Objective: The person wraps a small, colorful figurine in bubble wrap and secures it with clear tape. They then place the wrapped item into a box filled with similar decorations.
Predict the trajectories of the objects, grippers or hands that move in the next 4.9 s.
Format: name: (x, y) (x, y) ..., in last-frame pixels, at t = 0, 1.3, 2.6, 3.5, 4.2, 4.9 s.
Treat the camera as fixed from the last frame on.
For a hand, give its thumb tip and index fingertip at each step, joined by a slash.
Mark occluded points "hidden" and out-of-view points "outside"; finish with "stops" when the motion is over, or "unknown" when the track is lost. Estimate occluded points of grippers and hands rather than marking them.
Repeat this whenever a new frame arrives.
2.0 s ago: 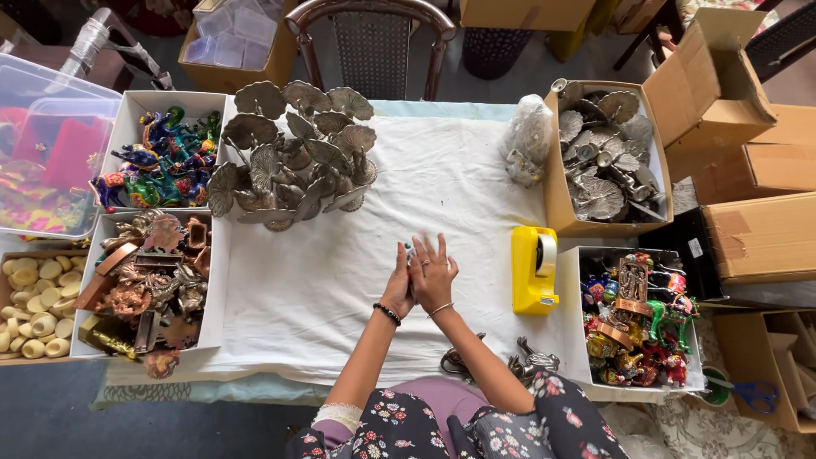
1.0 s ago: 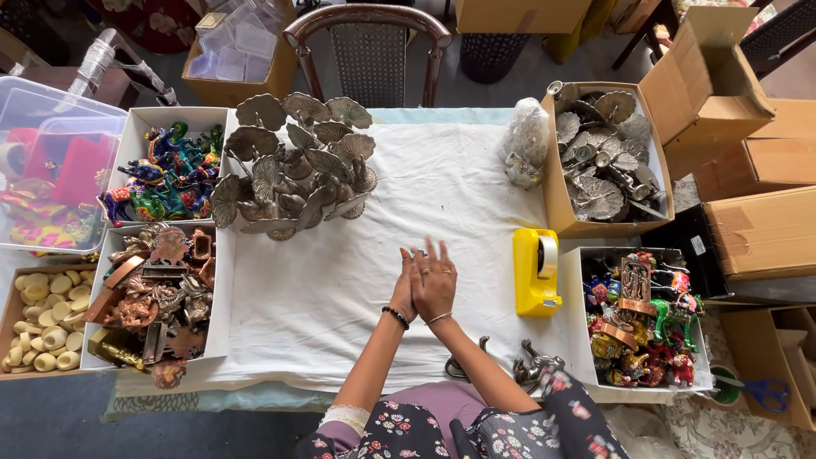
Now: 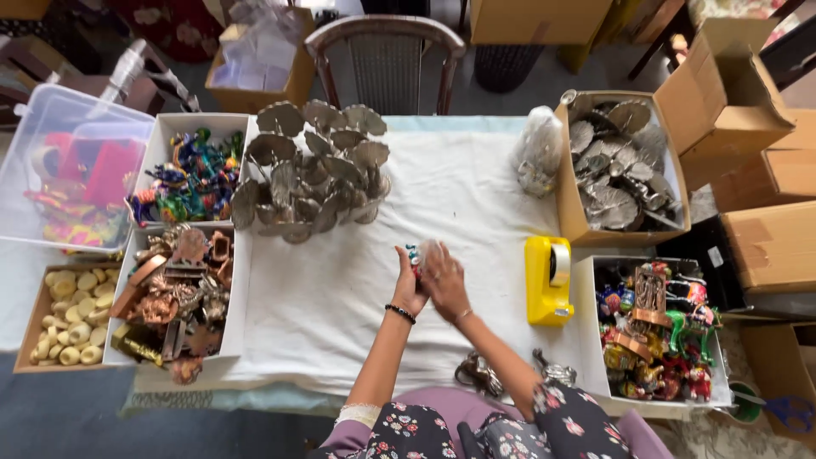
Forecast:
small teal painted elephant figurine: (413, 258) (410, 301) (422, 260) (408, 264) stops
clear bubble wrap sheet: hidden hidden hidden outside (658, 419) (471, 212)
small grey-white wiping cloth: (431, 255) (515, 226) (526, 210) stops
left hand: (397, 247)/(435, 244) (401, 275)/(403, 289) (426, 257)/(412, 248) (573, 376)/(581, 370) (651, 415)/(662, 432) (466, 238)/(474, 222)
right hand: (427, 270)/(426, 245) (499, 222)/(515, 237) (677, 418)/(718, 425) outside outside outside/(608, 445)

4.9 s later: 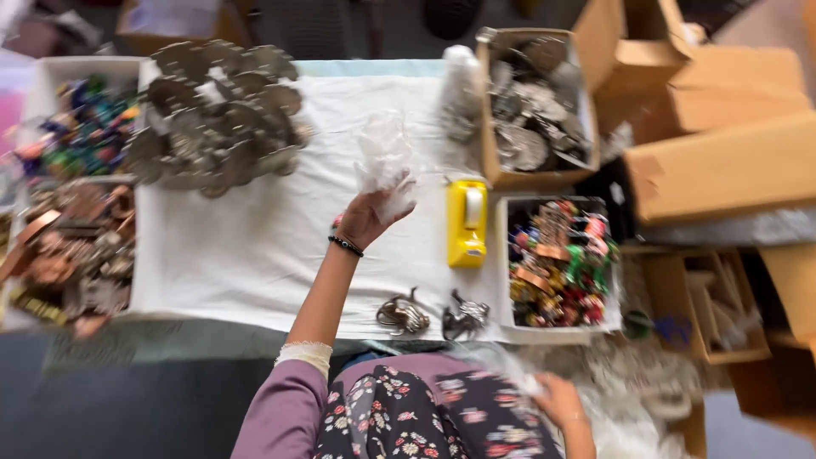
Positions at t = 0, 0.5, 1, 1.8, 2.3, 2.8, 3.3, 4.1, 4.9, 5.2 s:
clear bubble wrap sheet: (385, 159) (349, 193) (348, 207) (333, 251) (324, 276) (310, 311) (317, 272) (377, 208) (361, 220) (363, 219)
small white scrap of wrap: hidden hidden hidden (407, 226) (343, 141) (343, 141) hidden hidden hidden hidden
left hand: (380, 187)/(391, 170) (358, 232)/(349, 181) (360, 247)/(350, 198) (417, 281)/(448, 273) (310, 282)/(326, 258) (293, 316)/(308, 293) (314, 279)/(329, 264) (353, 225)/(346, 204) (337, 213)/(330, 194) (337, 211)/(334, 203)

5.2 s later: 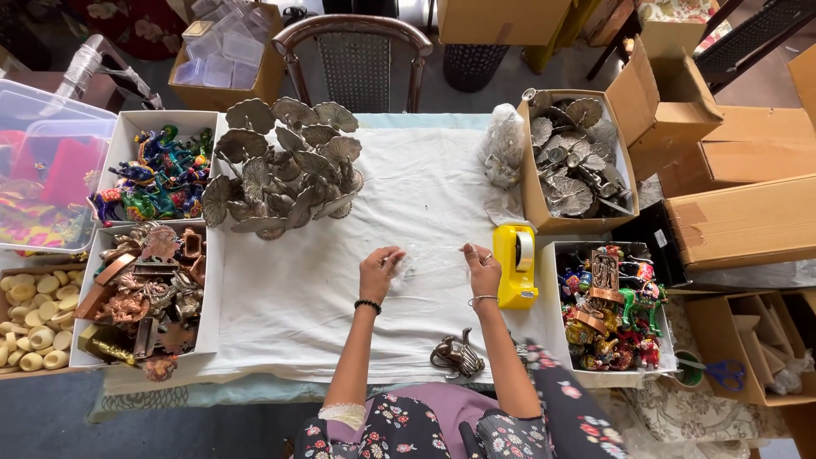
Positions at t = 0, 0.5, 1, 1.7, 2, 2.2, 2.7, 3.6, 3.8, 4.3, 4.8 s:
clear bubble wrap sheet: (430, 265) (430, 265) (426, 251) (443, 237) (451, 256) (457, 239) (450, 235) (442, 250) (434, 252) (399, 249) (335, 262)
left hand: (406, 258)/(401, 250) (386, 241)/(396, 248) (411, 240)/(425, 239) (388, 236)/(394, 232) (438, 249)/(438, 244) (447, 265)/(440, 247) (431, 265)/(423, 261) (400, 236)/(417, 235) (391, 234)/(411, 231) (376, 231)/(397, 224) (329, 245)/(331, 240)
right hand: (466, 246)/(462, 250) (468, 245)/(467, 243) (434, 263)/(434, 249) (495, 232)/(496, 224) (454, 259)/(460, 224) (464, 253)/(463, 245) (479, 233)/(477, 231) (490, 245)/(487, 241) (478, 252)/(467, 245) (428, 275)/(426, 273) (456, 262)/(460, 262)

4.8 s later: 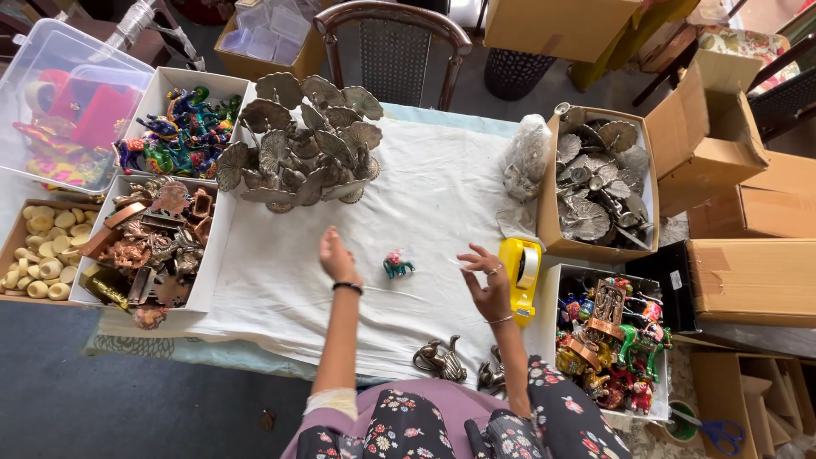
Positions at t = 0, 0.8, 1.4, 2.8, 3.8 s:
small teal painted elephant figurine: (398, 265) (398, 265) (389, 256) (422, 280) (396, 243)
clear bubble wrap sheet: (339, 249) (392, 279) (298, 281) (376, 261) (376, 261)
left hand: (337, 231)/(340, 227) (377, 296)/(385, 293) (336, 279)/(343, 285) (364, 266)/(363, 267) (412, 289)/(411, 256)
right hand: (459, 270)/(463, 270) (451, 261)/(454, 257) (395, 280)/(405, 250) (429, 300)/(441, 277) (409, 258)/(409, 248)

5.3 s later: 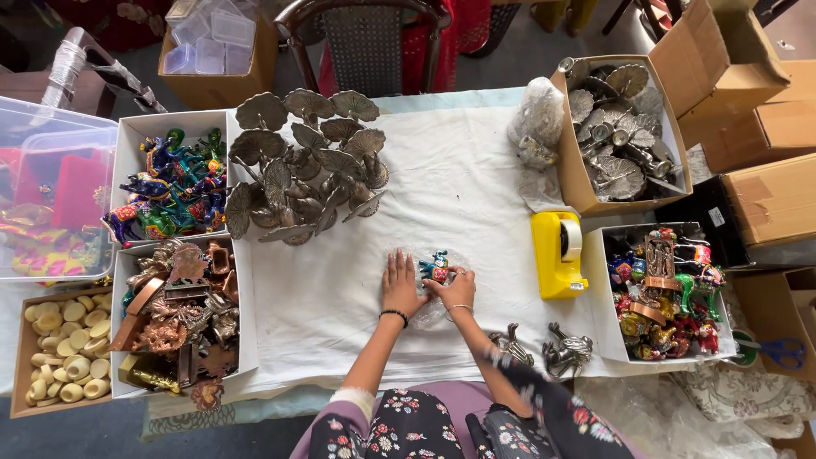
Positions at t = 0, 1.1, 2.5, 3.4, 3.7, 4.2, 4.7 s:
clear bubble wrap sheet: (423, 291) (425, 285) (410, 272) (408, 270) (418, 269) (428, 273) (416, 272)
left hand: (434, 295)/(406, 254) (362, 317)/(375, 299) (420, 297)/(428, 280) (427, 297)/(435, 276) (425, 297)/(435, 278) (431, 285)/(441, 276) (410, 311)/(420, 303)
right hand: (425, 281)/(452, 270) (457, 294)/(447, 291) (450, 271)/(453, 268) (430, 259)/(426, 259) (444, 282)/(439, 273) (448, 285)/(444, 281) (454, 288)/(438, 276)

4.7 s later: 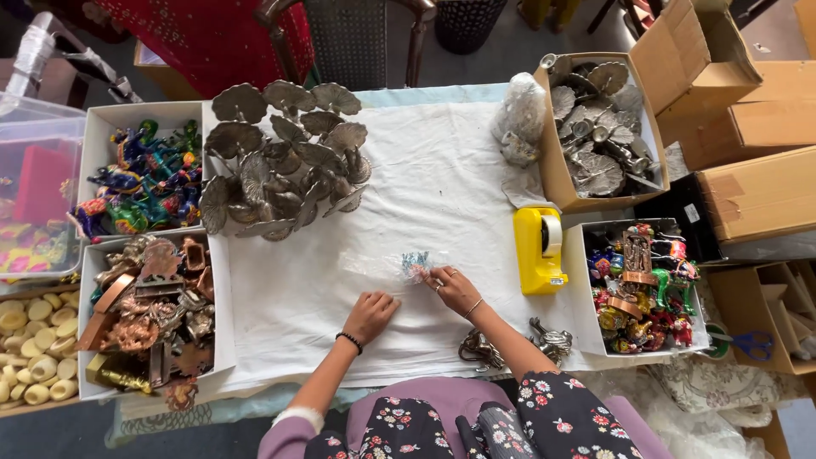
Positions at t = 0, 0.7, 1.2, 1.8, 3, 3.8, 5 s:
clear bubble wrap sheet: (393, 268) (412, 257) stops
left hand: (391, 305)/(402, 297) (418, 272)/(416, 273) stops
right hand: (435, 282)/(419, 270) (538, 274)/(534, 274) (556, 259)/(548, 264) (559, 271)/(555, 272) (678, 351)/(683, 352) (564, 267)/(571, 253) (556, 285)/(571, 282)

